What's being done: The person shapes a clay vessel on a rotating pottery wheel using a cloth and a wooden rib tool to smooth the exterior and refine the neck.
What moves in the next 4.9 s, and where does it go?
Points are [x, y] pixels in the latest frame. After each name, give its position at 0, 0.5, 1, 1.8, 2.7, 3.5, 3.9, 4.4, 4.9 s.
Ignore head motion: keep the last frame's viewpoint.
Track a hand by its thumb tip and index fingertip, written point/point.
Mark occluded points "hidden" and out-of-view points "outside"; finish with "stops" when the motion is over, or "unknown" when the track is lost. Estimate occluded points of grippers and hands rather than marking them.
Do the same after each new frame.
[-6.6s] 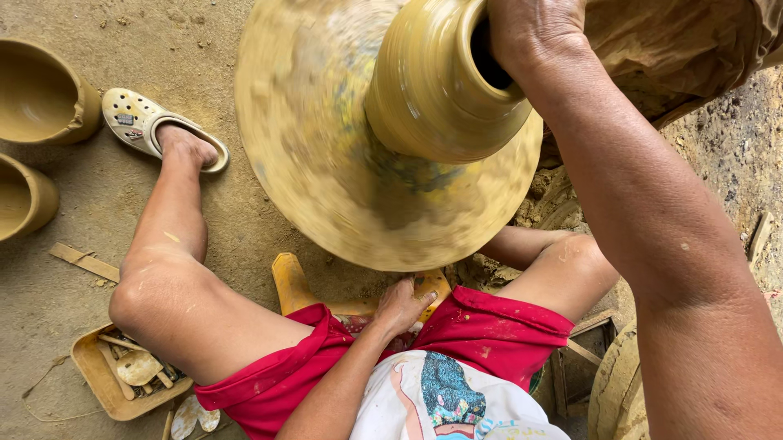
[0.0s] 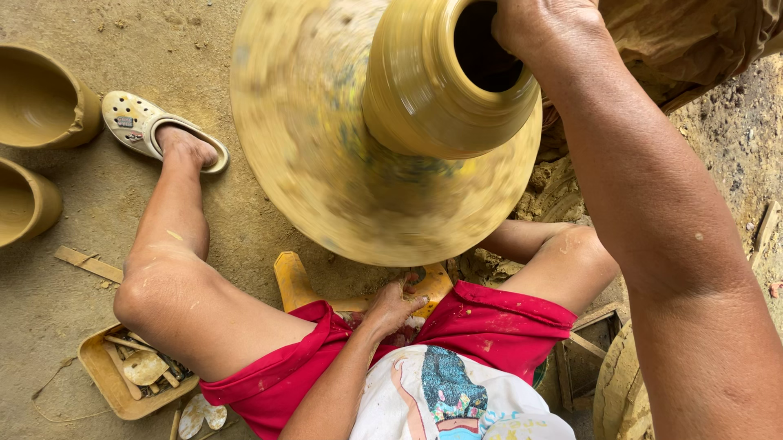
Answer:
tall wet clay vase: [448, 76] [452, 74] [450, 72] [454, 71] [451, 69] [456, 66] [460, 67] [461, 65] [453, 67]
right hand: [510, 15]/[520, 1] [510, 19]/[521, 5] [512, 23]/[526, 10] [515, 23]/[531, 7] [518, 24]/[538, 5] [517, 19]/[539, 7] [525, 28]/outside [528, 26]/outside [536, 30]/outside

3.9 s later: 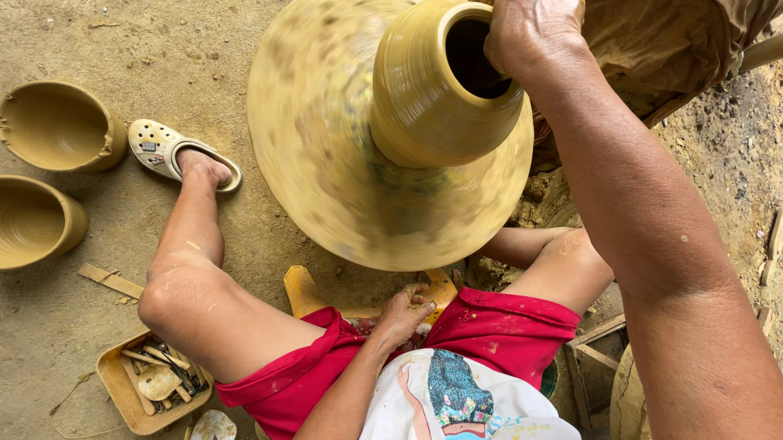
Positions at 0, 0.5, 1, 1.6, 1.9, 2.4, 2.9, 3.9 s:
tall wet clay vase: [445, 83] [446, 81] [440, 84] [447, 81] [443, 83] [444, 82] [445, 79] [427, 107]
small clay-soaked reddish cloth: hidden hidden [506, 5] outside outside outside hidden hidden
left hand: [433, 306]/[425, 287] [433, 303]/[424, 284] [433, 303]/[423, 283] [430, 304]/[419, 284] [429, 303]/[419, 285] [431, 301]/[422, 282] [427, 302]/[418, 283] [411, 305]/[405, 284]
right hand: [501, 47]/[519, 22] [503, 45]/[522, 15] [511, 48]/[530, 16] [513, 46]/[541, 23] [515, 47]/[545, 14] [519, 42]/[545, 17] [499, 42]/[514, 21] [666, 124]/[678, 101]

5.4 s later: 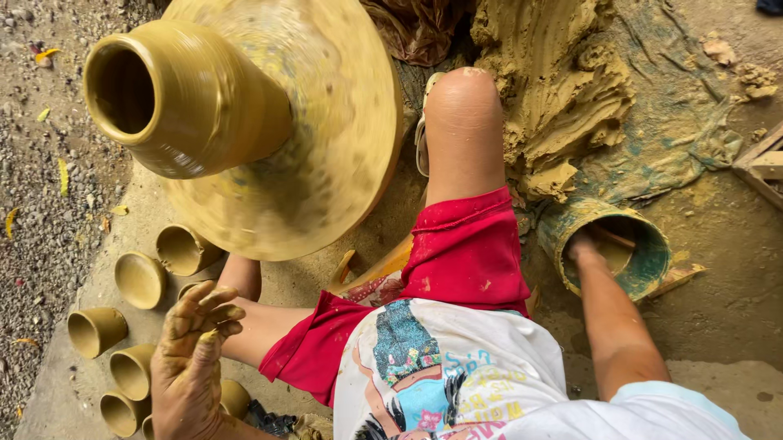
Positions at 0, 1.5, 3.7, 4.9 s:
round clay-covered pottery wheel: [272, 120] [272, 120] [267, 127] [255, 131]
left hand: [214, 326]/[204, 282] [636, 314]/[681, 292] [297, 234]/[279, 251] [211, 183]/[222, 200]
right hand: [582, 240]/[574, 232] [632, 305]/[692, 306] outside [160, 49]/[102, 3]

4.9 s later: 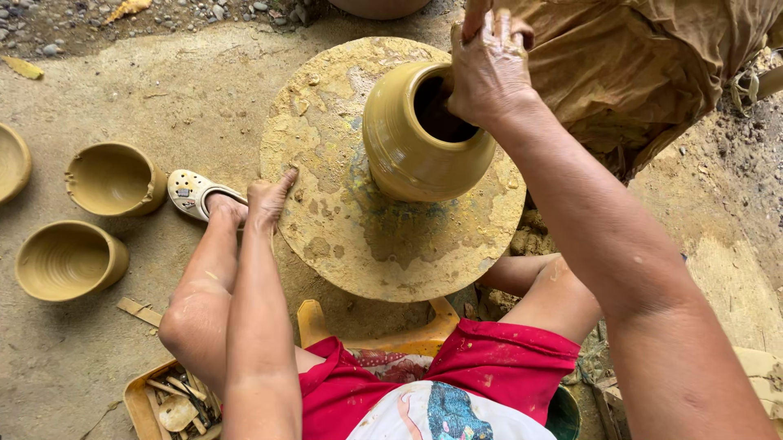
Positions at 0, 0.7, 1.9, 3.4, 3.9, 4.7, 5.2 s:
small clay-soaked reddish cloth: [480, 20] [446, 39] [448, 46] [447, 58] [441, 60] hidden hidden
left hand: [298, 170]/[272, 186] [289, 216]/[265, 225] [434, 325]/[422, 310] [436, 328]/[425, 311] [437, 328]/[425, 308] [437, 328]/[425, 313] [443, 334]/[439, 318]
right hand: [465, 90]/[469, 32] [463, 71]/[458, 48] [465, 79]/[470, 73] [465, 89]/[470, 71] [466, 94]/[467, 75] [466, 85]/[466, 68] [466, 87]/[466, 71]

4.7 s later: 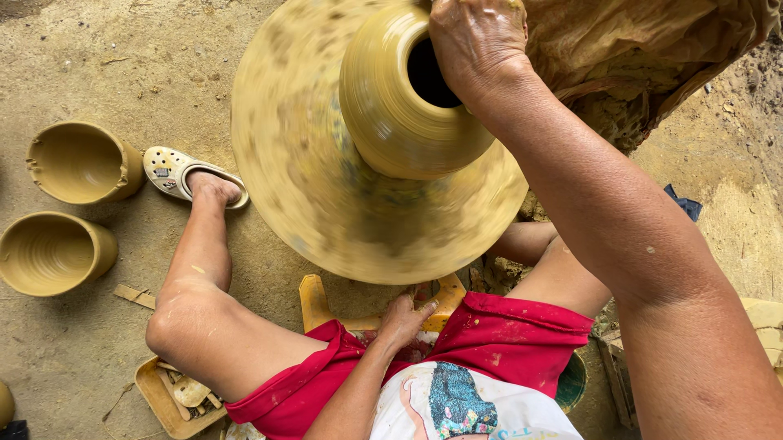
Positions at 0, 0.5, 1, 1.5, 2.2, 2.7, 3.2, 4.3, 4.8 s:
left hand: [435, 305]/[423, 288] [443, 317]/[438, 297] [298, 225]/[285, 226] [438, 316]/[431, 299] [438, 312]/[430, 294] [438, 312]/[430, 294] [438, 310]/[429, 293] [438, 309]/[429, 292] [441, 318]/[433, 298]
right hand: [463, 32]/[463, 10] [463, 36]/[463, 15] [462, 25]/[463, 6] [456, 24]/outside [460, 30]/[461, 3] [454, 32]/[457, 11] [461, 24]/[463, 4] [475, 46]/[481, 16] [471, 43]/[478, 15]

